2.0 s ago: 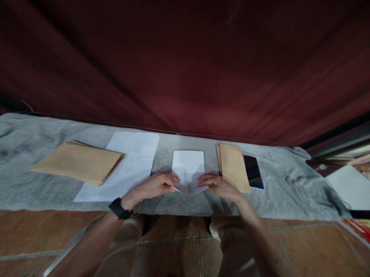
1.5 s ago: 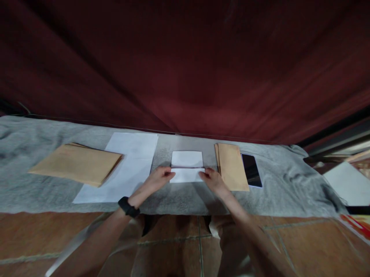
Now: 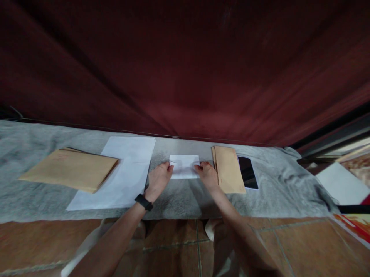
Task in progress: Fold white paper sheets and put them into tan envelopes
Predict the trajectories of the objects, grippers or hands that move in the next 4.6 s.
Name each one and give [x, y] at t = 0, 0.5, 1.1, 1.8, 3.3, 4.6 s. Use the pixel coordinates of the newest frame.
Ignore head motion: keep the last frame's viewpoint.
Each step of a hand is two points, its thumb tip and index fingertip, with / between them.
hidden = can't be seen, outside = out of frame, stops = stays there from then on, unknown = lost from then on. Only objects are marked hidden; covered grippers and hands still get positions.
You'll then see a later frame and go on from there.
left hand: [172, 167]/[168, 170] [172, 163]/[169, 165] [172, 159]/[168, 160] [172, 158]/[169, 158] [189, 168]/[187, 158] [174, 167]/[172, 156]
right hand: [197, 166]/[199, 169] [196, 163]/[199, 165] [196, 160]/[200, 161] [197, 160]/[200, 158] [190, 171]/[191, 160] [186, 168]/[188, 158]

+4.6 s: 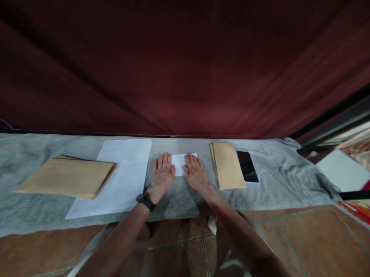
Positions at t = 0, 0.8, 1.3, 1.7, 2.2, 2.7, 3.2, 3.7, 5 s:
folded white paper sheet: [182, 165] [183, 165] [182, 165] [184, 164] [192, 158] [182, 169] stops
left hand: [172, 167]/[169, 156] [185, 170]/[182, 158] [171, 167]/[167, 156] [172, 166]/[167, 155] [187, 166]/[192, 155] [173, 166]/[175, 162] [172, 165]/[171, 154] [193, 176]/[187, 162] [175, 174]/[175, 162]
right hand: [185, 167]/[186, 157] [191, 168]/[193, 156] [198, 166]/[200, 163] [195, 164]/[196, 166] [193, 171]/[191, 168] [184, 176]/[179, 167] [183, 175]/[184, 163] [188, 177]/[186, 164] [178, 178]/[178, 166]

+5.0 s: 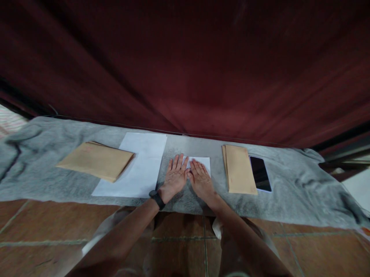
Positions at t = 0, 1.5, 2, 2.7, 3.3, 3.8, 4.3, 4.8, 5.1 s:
left hand: [186, 170]/[188, 159] [187, 168]/[188, 155] [203, 187]/[202, 171] [197, 181]/[199, 169] [187, 171]/[184, 159] [182, 166]/[179, 154] [186, 168]/[185, 157] [183, 165]/[181, 154] [184, 167]/[180, 154]
right hand: [189, 174]/[190, 163] [203, 172]/[207, 161] [200, 169]/[200, 160] [198, 173]/[199, 162] [203, 172]/[205, 161] [207, 172]/[210, 160] [196, 179]/[199, 166] [195, 178]/[200, 165] [192, 180]/[199, 165]

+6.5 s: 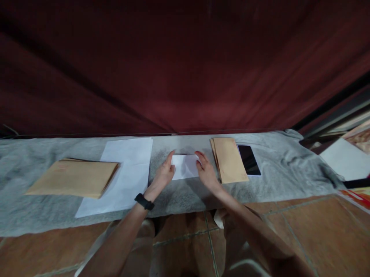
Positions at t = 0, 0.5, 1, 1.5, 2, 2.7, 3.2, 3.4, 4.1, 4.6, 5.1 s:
left hand: [173, 167]/[173, 152] [171, 168]/[171, 154] [180, 168]/[179, 155] [189, 172]/[186, 159] [181, 172]/[176, 161] [194, 181]/[193, 168] [200, 190]/[200, 177] [204, 192]/[203, 179] [203, 195]/[201, 179] [198, 195]/[193, 177] [187, 183]/[179, 166]
right hand: [197, 163]/[193, 152] [188, 170]/[189, 159] [187, 173]/[189, 161] [194, 172]/[192, 160] [197, 171]/[198, 158] [196, 172]/[195, 160] [196, 171]/[193, 161] [195, 167]/[193, 159] [196, 175]/[192, 164] [198, 173]/[196, 162] [198, 172]/[196, 160]

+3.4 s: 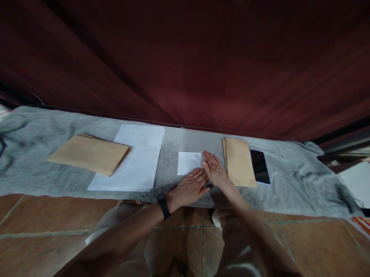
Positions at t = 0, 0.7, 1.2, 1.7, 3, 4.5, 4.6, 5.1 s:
folded white paper sheet: [193, 163] [193, 163] [193, 163] [193, 164] [207, 155] [191, 162] stops
left hand: [210, 190]/[210, 176] [208, 192]/[208, 176] [203, 191]/[201, 172] [194, 177]/[188, 159] [205, 167]/[203, 152] [202, 172]/[197, 157] [200, 172]/[196, 157] [192, 170]/[185, 155]
right hand: [204, 164]/[202, 155] [204, 171]/[201, 159] [205, 170]/[205, 158] [206, 169]/[206, 157] [214, 161]/[211, 157] [196, 172]/[195, 159] [197, 170]/[197, 158] [202, 166]/[205, 154]

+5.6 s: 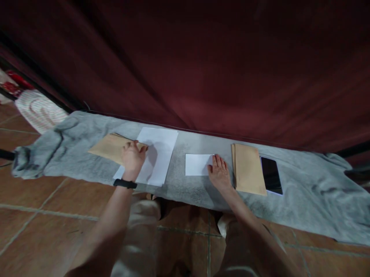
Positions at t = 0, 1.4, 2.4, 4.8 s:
tan envelope: [117, 148] [143, 147] [165, 152] [163, 144]
left hand: [145, 146]/[139, 143] [165, 151]/[167, 151] [153, 150]/[147, 143] [137, 140]/[129, 141]
right hand: [211, 167]/[213, 157] [209, 167]/[213, 158] [210, 167]/[212, 158] [212, 157]/[211, 152]

